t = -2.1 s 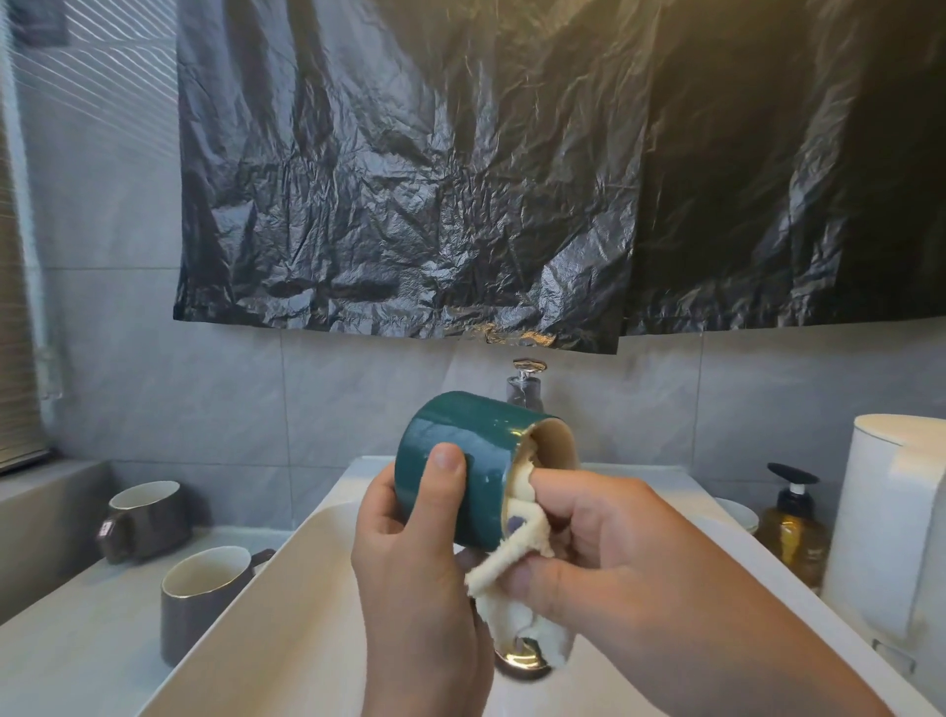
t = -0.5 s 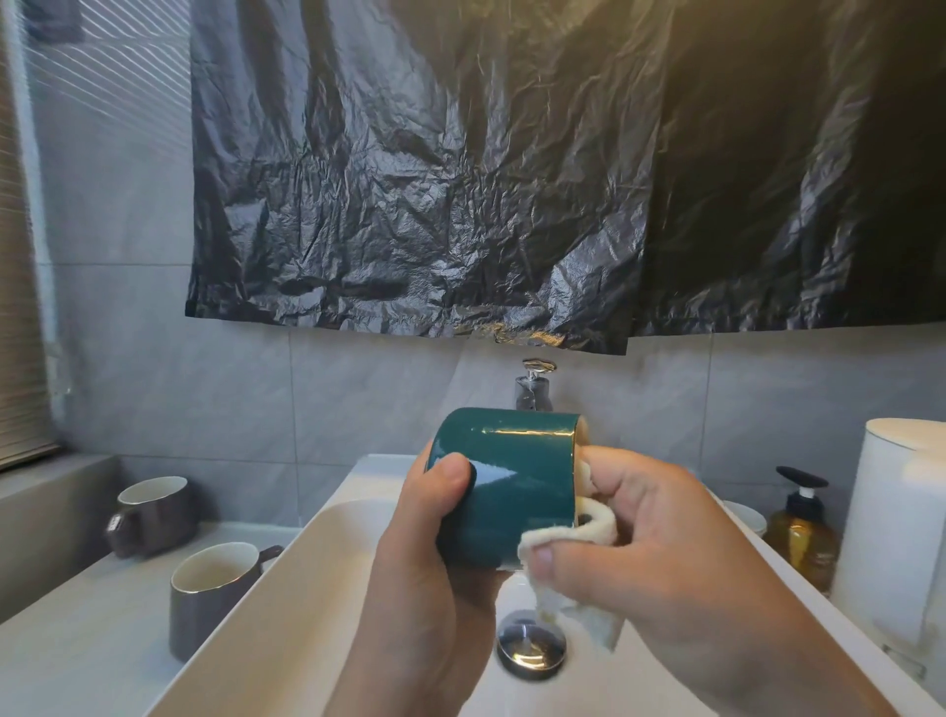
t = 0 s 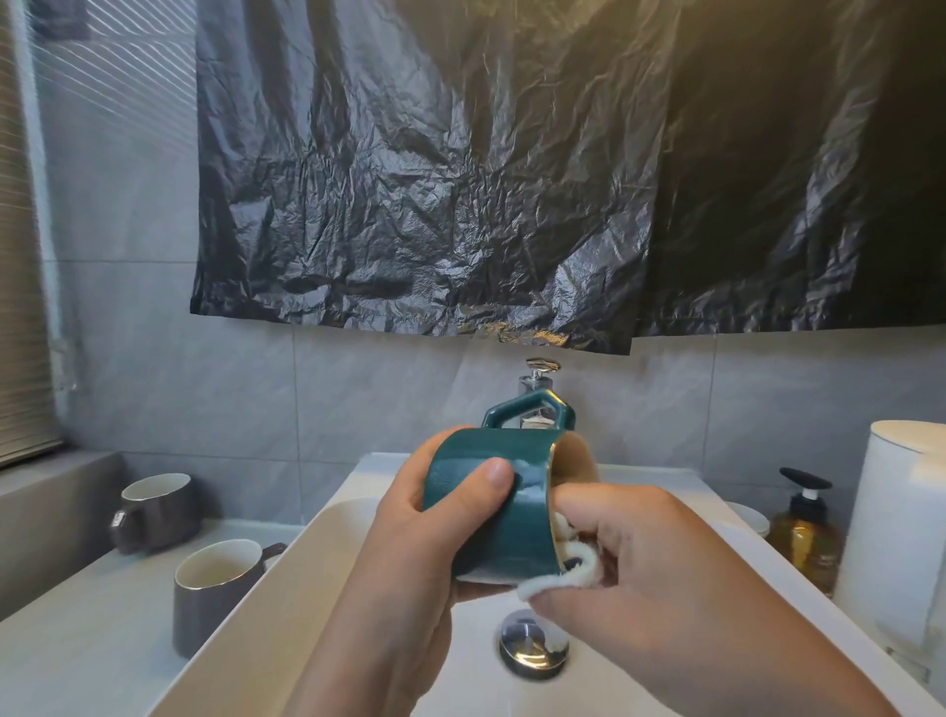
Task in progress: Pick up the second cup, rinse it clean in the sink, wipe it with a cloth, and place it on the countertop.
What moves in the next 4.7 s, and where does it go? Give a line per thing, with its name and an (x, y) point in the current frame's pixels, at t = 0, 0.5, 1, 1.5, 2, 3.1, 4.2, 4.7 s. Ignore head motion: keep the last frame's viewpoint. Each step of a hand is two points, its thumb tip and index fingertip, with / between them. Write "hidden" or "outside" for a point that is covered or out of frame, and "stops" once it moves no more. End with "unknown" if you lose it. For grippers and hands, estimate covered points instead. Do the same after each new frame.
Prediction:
dark green mug: (506, 500) (514, 497) (475, 477) (488, 488) (489, 497) (532, 509) (562, 514) (550, 513)
cream cloth with dark dots: (569, 569) (570, 571) (543, 517) (518, 581) (550, 492) (572, 519) hidden (571, 584)
left hand: (521, 491)/(520, 438) (538, 512)/(523, 436) (483, 447)/(484, 428) (474, 450)/(505, 442) (466, 449)/(517, 454) (512, 468)/(559, 451) (508, 446)/(577, 478) (534, 470)/(578, 493)
right hand: (531, 580)/(505, 543) (522, 589)/(469, 483) (484, 534)/(492, 491) (512, 539)/(515, 548) (542, 547)/(500, 551) (565, 477)/(631, 493) (582, 521)/(605, 567) (543, 534)/(526, 555)

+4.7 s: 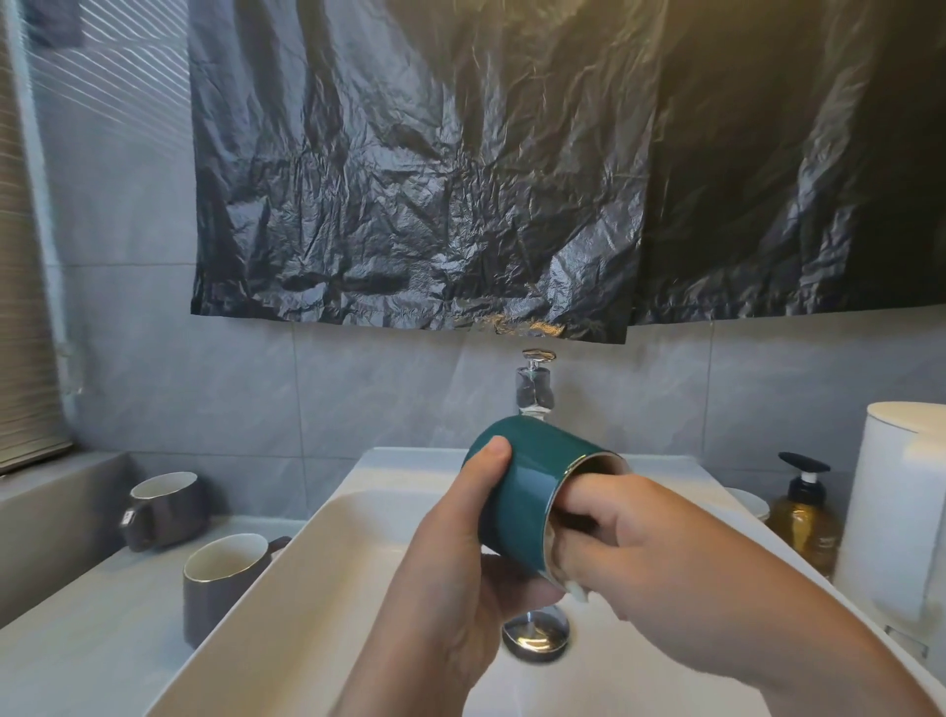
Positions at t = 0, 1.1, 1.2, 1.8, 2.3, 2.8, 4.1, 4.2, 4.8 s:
dark green mug: (541, 494) (508, 468) (511, 475) (527, 480) (496, 468) (475, 463) (533, 493) (521, 484) (542, 504)
cream cloth with dark dots: (562, 562) (545, 519) (550, 519) (553, 500) (555, 485) (526, 482) (576, 512) (574, 511) (580, 530)
left hand: (524, 452)/(568, 475) (515, 435)/(539, 455) (508, 418)/(527, 449) (516, 466)/(499, 397) (487, 448)/(519, 420) (474, 441)/(488, 409) (528, 469)/(552, 440) (531, 467)/(552, 449) (533, 473)/(561, 452)
right hand: (535, 516)/(518, 535) (521, 495)/(512, 527) (533, 477)/(528, 527) (549, 525)/(537, 515) (540, 480)/(518, 471) (489, 483)/(502, 451) (540, 540)/(526, 547) (557, 554)/(534, 543) (556, 534)/(574, 581)

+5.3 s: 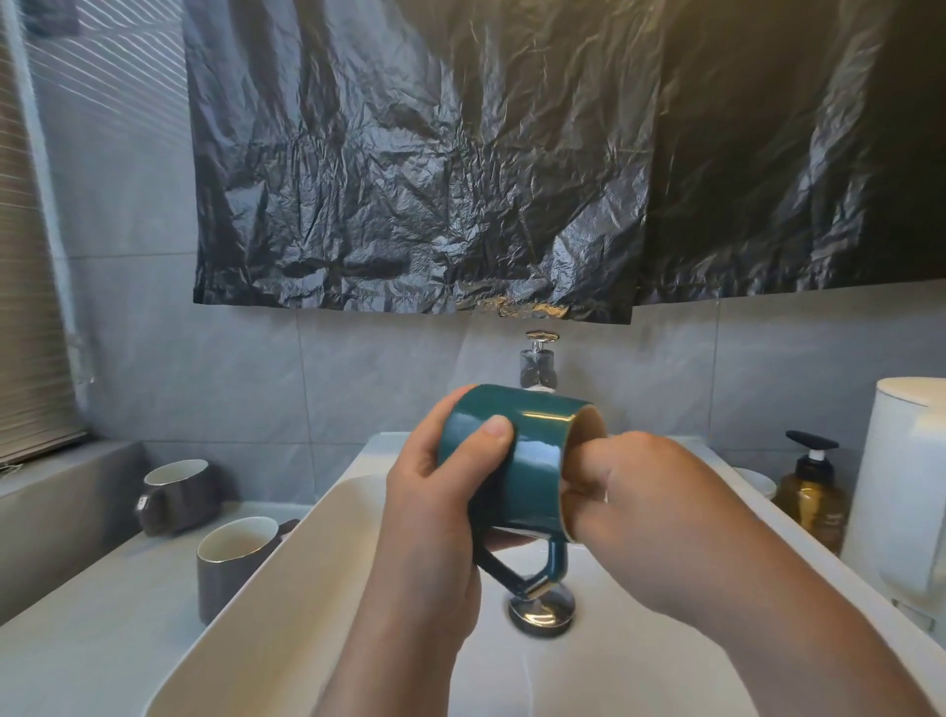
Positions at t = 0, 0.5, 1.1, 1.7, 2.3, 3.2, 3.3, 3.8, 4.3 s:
dark green mug: (520, 461) (560, 468) (522, 451) (523, 455) (522, 454) (441, 484) (419, 468) (327, 419) (306, 432)
cream cloth with dark dots: hidden hidden (568, 432) (609, 483) (566, 487) (556, 451) (525, 446) (414, 416) (419, 432)
left hand: (518, 438)/(518, 401) (552, 444)/(553, 404) (515, 431)/(533, 402) (520, 439)/(517, 398) (510, 427)/(524, 398) (381, 434)/(451, 445) (366, 415)/(440, 440) (281, 380)/(334, 400) (261, 396)/(305, 427)
right hand: (548, 473)/(536, 476) (555, 508)/(588, 554) (547, 419)/(554, 467) (598, 469)/(650, 501) (538, 469)/(530, 495) (549, 443)/(544, 417) (525, 444)/(512, 421) (424, 403)/(427, 404) (428, 445)/(427, 423)

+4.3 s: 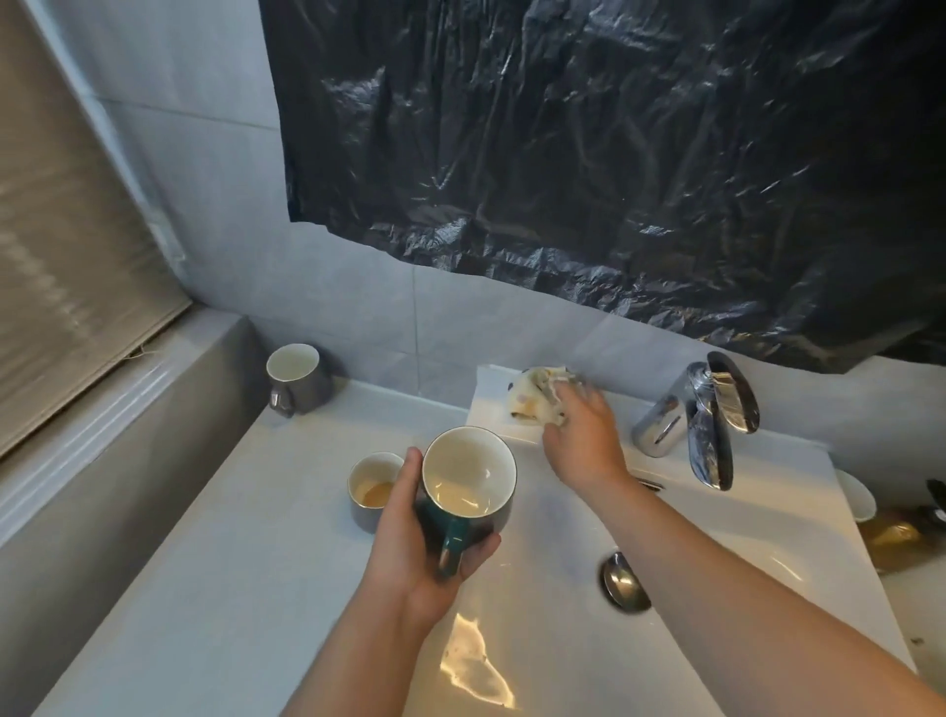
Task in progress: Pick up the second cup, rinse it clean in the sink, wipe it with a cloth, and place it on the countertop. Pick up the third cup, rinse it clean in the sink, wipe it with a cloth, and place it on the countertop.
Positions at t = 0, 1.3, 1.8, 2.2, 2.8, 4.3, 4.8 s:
dark green mug: (466, 485) outside (286, 547) (293, 438) (348, 394) stops
left hand: (418, 442)/(457, 460) outside (239, 521)/(254, 534) (259, 409)/(272, 418) (296, 400)/(302, 402) (315, 497)/(320, 461) (367, 514)/(379, 464)
right hand: (553, 428)/(550, 390) outside (204, 612)/(268, 483) (223, 453)/(287, 381) (313, 399)/(355, 367) (376, 486)/(400, 451) (371, 502)/(386, 478)

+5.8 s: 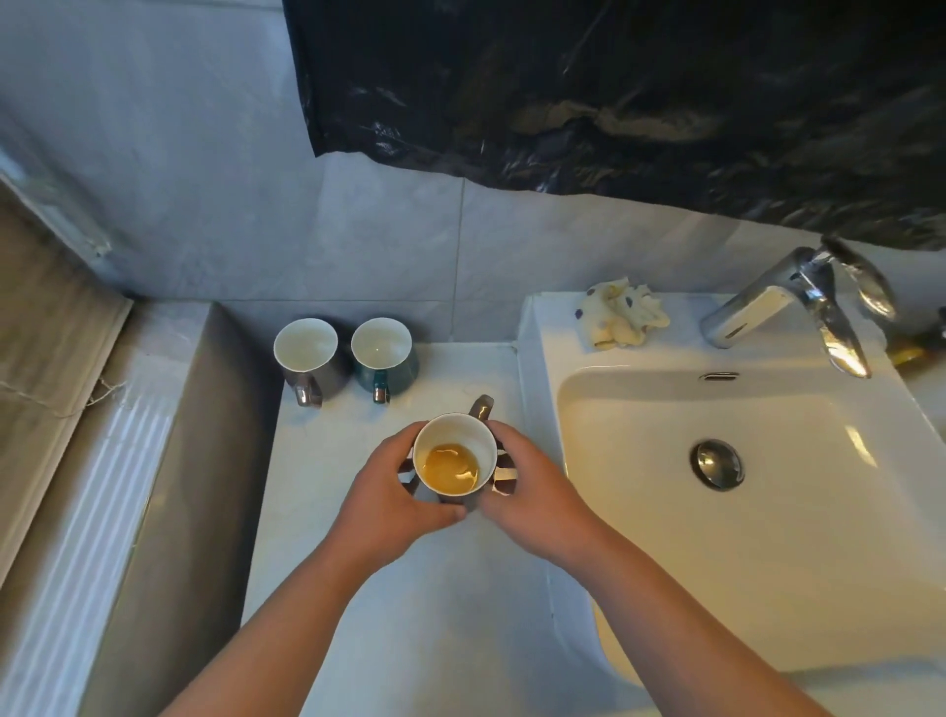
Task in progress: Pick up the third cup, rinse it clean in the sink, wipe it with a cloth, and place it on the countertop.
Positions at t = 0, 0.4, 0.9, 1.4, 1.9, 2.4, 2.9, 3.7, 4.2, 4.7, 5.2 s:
gray mug: (455, 460) (542, 526) (790, 574) outside (945, 532) (807, 480) (796, 461) (783, 452) (788, 454) (786, 444) (765, 435)
chrome faucet lever: (860, 278) (860, 278) (860, 278) (860, 278) (860, 278) (860, 278) (846, 278) (845, 260) (838, 256) stops
left hand: (473, 507)/(445, 427) (567, 598)/(531, 490) (812, 649)/(800, 535) outside outside/(915, 489) (791, 464)/(778, 444) (784, 445)/(763, 424) (750, 436)/(760, 420) (738, 428)/(749, 432) (725, 425)/(745, 433) (768, 415)/(729, 403)
right hand: (455, 489)/(465, 424) (563, 575)/(556, 485) (795, 624)/(795, 524) outside outside/(926, 480) (848, 402)/(820, 371) (845, 324)/(834, 270) (898, 277)/(876, 240) (817, 390)/(789, 390) (817, 390)/(820, 401) (787, 405)/(765, 407)

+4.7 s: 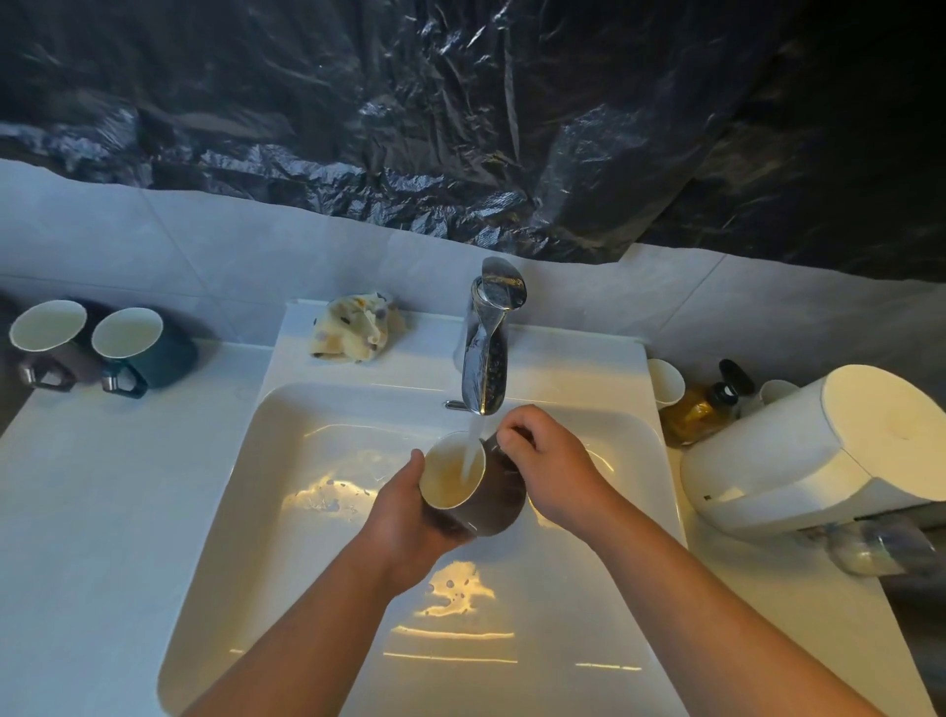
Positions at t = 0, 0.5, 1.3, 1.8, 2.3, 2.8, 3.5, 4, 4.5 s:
gray mug: (471, 482) (452, 470) (461, 478) (465, 473) (474, 486) (481, 478) (478, 476) (457, 466) (452, 473)
left hand: (426, 454)/(464, 467) (447, 447)/(421, 430) (462, 468)/(432, 431) (470, 481)/(445, 424) (444, 449)/(476, 472) (435, 440)/(472, 465) (439, 435)/(476, 460) (450, 439)/(412, 435) (462, 456)/(414, 429)
right hand: (502, 427)/(495, 438) (498, 442)/(471, 441) (502, 458)/(484, 443) (513, 461)/(489, 437) (508, 454)/(504, 461) (507, 450)/(519, 470) (528, 444)/(511, 450) (500, 446)/(476, 436) (509, 446)/(483, 468)

